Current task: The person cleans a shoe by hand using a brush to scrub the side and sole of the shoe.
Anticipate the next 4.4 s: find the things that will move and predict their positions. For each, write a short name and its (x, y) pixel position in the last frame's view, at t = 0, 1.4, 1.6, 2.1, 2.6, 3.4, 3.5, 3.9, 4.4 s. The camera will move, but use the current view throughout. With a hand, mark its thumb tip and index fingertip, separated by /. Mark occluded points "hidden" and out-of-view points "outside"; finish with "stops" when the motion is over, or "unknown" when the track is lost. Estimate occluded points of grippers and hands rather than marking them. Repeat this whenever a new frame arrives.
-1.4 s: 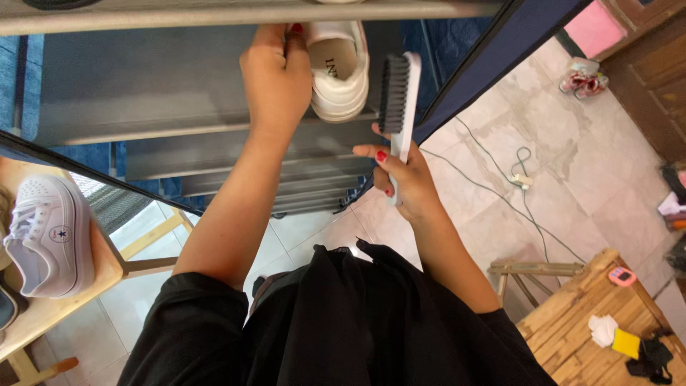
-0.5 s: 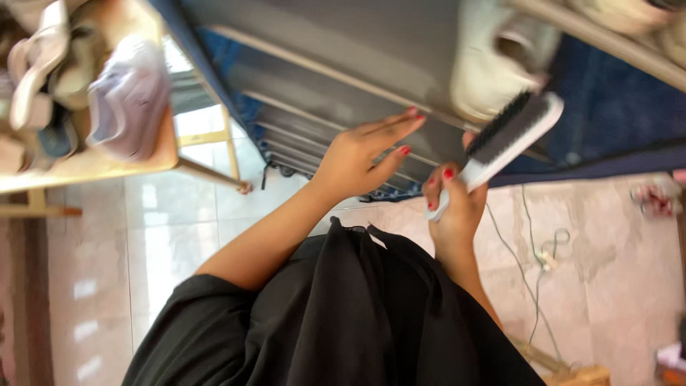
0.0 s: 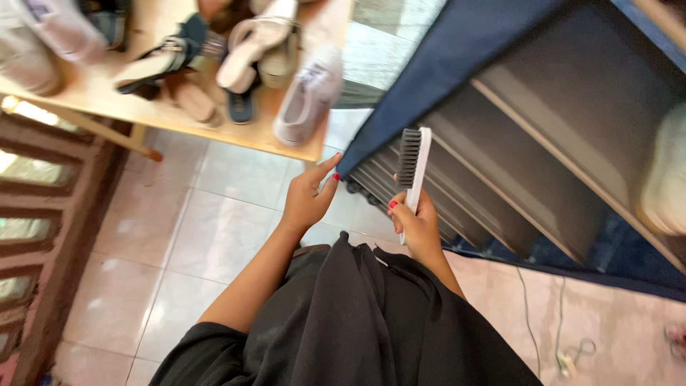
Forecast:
white shoe brush with dark bristles: (414, 175) (147, 57) (120, 53) outside (1, 60) outside outside outside outside
off-white laceless sneaker with tan sole: (24, 59) (24, 59) (24, 59) (24, 59) (24, 59) outside outside outside outside
left hand: (336, 178)/(339, 155) (123, 156)/(111, 148) (104, 151)/(96, 144) outside outside outside outside outside outside
right hand: (395, 206)/(397, 179) (162, 86)/(150, 77) (138, 82)/(136, 78) (18, 76)/(14, 54) (13, 78)/(27, 67) outside outside outside (13, 67)/(1, 24)

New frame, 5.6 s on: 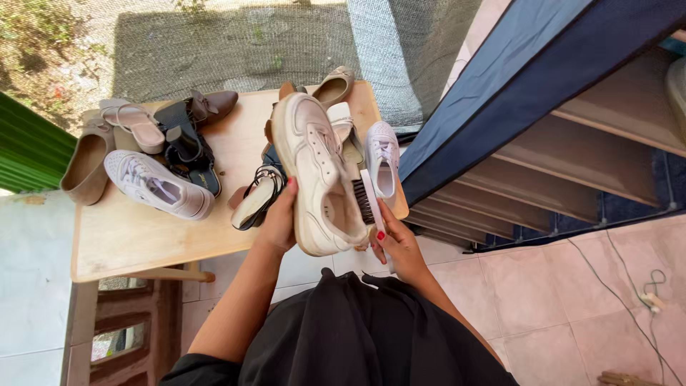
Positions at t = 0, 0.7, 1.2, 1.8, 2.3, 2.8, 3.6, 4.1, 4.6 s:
white shoe brush with dark bristles: (371, 209) (354, 227) (337, 222) (290, 206) (306, 232) (416, 300) outside outside (618, 380)
off-white laceless sneaker with tan sole: (318, 174) (292, 181) (289, 164) (282, 143) (308, 147) (409, 244) (508, 317) (565, 343) (604, 322)
left hand: (294, 179)/(316, 173) (289, 196)/(253, 159) (287, 191)/(248, 139) (259, 170)/(239, 102) (292, 173)/(272, 109) (396, 272)/(407, 203) (487, 374)/(521, 295) (545, 378)/(596, 311) (606, 338)/(641, 286)
right hand: (379, 236)/(379, 200) (369, 255)/(363, 219) (347, 250)/(349, 215) (292, 228)/(303, 197) (299, 260)/(321, 229) (401, 318)/(424, 298) outside outside outside/(603, 382)

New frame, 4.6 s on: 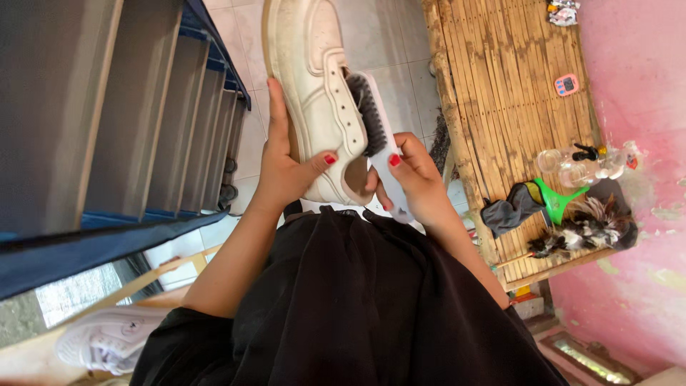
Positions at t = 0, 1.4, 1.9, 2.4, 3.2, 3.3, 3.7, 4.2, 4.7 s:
white shoe brush with dark bristles: (378, 139) (327, 154) (381, 175) (405, 199) (396, 192) (394, 202) (409, 177) (424, 229) (499, 249)
off-white laceless sneaker with tan sole: (318, 104) (272, 83) (330, 98) (356, 114) (353, 136) (333, 126) (341, 140) (392, 166) (489, 205)
left hand: (337, 154)/(269, 83) (205, 90)/(250, 46) (310, 126)/(308, 73) (357, 159)/(319, 81) (324, 168)/(296, 95) (309, 155)/(279, 89) (320, 157)/(294, 100) (377, 175)/(362, 122) (451, 218)/(470, 171)
right hand: (391, 155)/(381, 150) (352, 186)/(343, 145) (401, 210)/(397, 169) (430, 234)/(429, 193) (413, 235)/(415, 190) (413, 239)/(411, 197) (418, 227)/(429, 180) (433, 271)/(443, 235) (485, 290)/(511, 259)

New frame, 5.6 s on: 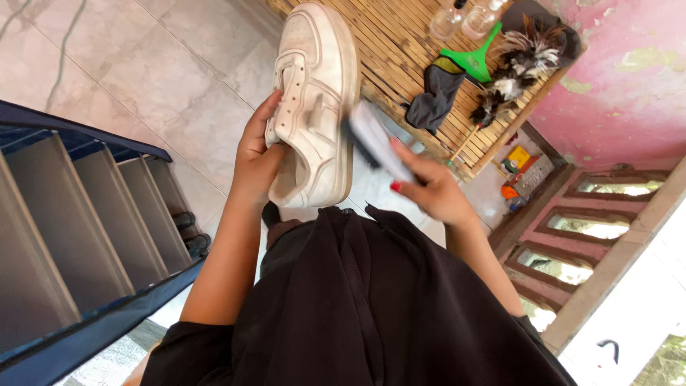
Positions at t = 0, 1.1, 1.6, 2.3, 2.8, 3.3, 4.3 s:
white shoe brush with dark bristles: (375, 145) (212, 57) (161, 112) (198, 106) (197, 105) (254, 106) (234, 131)
off-white laceless sneaker with tan sole: (313, 107) (134, 92) (105, 81) (111, 78) (153, 81) (213, 94) (190, 100)
left hand: (285, 147)/(279, 92) (92, 129)/(106, 101) (76, 121)/(73, 97) (61, 104)/(67, 92) (118, 85)/(125, 61) (152, 85)/(174, 73) (138, 97)/(149, 82)
right hand: (397, 191)/(394, 146) (225, 109)/(222, 58) (189, 164)/(180, 116) (221, 155)/(216, 109) (213, 155)/(219, 101) (261, 157)/(270, 99) (256, 175)/(245, 122)

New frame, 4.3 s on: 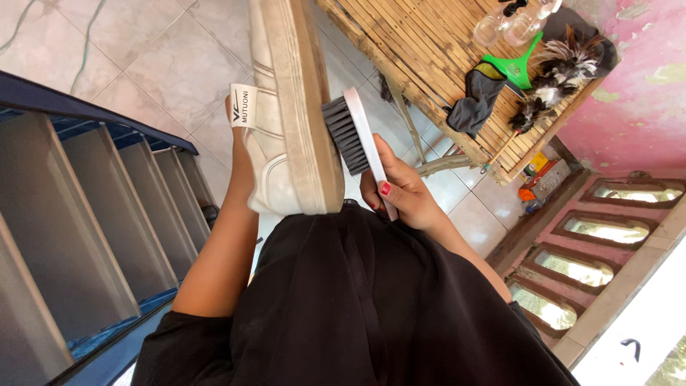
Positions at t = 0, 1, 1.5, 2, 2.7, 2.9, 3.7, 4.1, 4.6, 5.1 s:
white shoe brush with dark bristles: (359, 143) (332, 143) (325, 166) (347, 126) (332, 137) (331, 133) (296, 170) (329, 104) (321, 114) (339, 141)
off-white laceless sneaker with tan sole: (295, 107) (282, 115) (292, 126) (278, 139) (282, 133) (277, 128) (252, 122) (238, 126) (244, 139) (280, 134)
left hand: (252, 104)/(256, 88) (256, 120)/(265, 105) (255, 140)/(268, 125) (241, 135)/(257, 119) (238, 130)/(257, 112) (236, 124)/(255, 106) (216, 137)/(240, 118) (218, 139)/(244, 122) (212, 142)/(227, 122) (261, 121)/(265, 101)
right hand: (383, 186)/(365, 133) (359, 192)/(357, 145) (357, 205)/(347, 161) (368, 174)/(372, 130) (356, 179)/(357, 134) (359, 180)/(355, 135) (342, 194)/(316, 161) (351, 153)/(348, 110) (338, 164)/(340, 115) (368, 190)/(363, 144)

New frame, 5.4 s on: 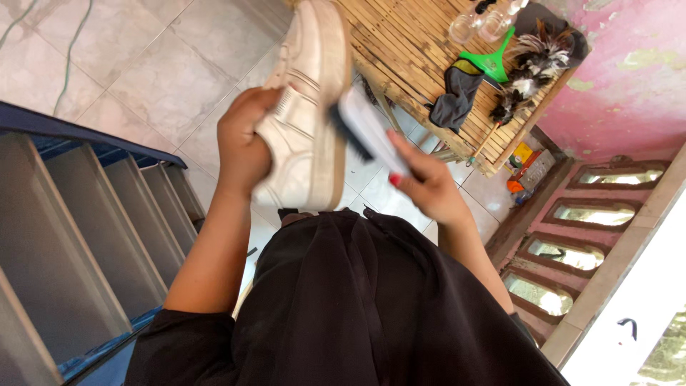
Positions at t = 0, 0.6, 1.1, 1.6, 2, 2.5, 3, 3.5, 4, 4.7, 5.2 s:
white shoe brush with dark bristles: (364, 132) (420, 119) (464, 99) (405, 94) (418, 91) (308, 125) (330, 124) (343, 113) (286, 107) (280, 91) (359, 111)
off-white laceless sneaker with tan sole: (308, 109) (388, 114) (412, 110) (379, 119) (338, 114) (268, 127) (254, 101) (258, 84) (241, 123) (255, 104) (324, 93)
left hand: (282, 113)/(284, 91) (352, 132)/(367, 97) (369, 130)/(353, 80) (378, 138)/(327, 74) (336, 125)/(274, 60) (224, 125)/(226, 59) (218, 102)/(214, 66) (249, 93)/(174, 55) (210, 132)/(179, 79) (223, 99)/(189, 37) (304, 93)/(273, 17)
right hand: (392, 180)/(393, 136) (430, 173)/(403, 126) (467, 155)/(426, 144) (407, 149)/(400, 129) (406, 137)/(424, 89) (342, 172)/(339, 114) (355, 172)/(347, 123) (370, 158)/(369, 115) (320, 154)/(313, 105) (317, 150)/(319, 98) (381, 168)/(387, 120)

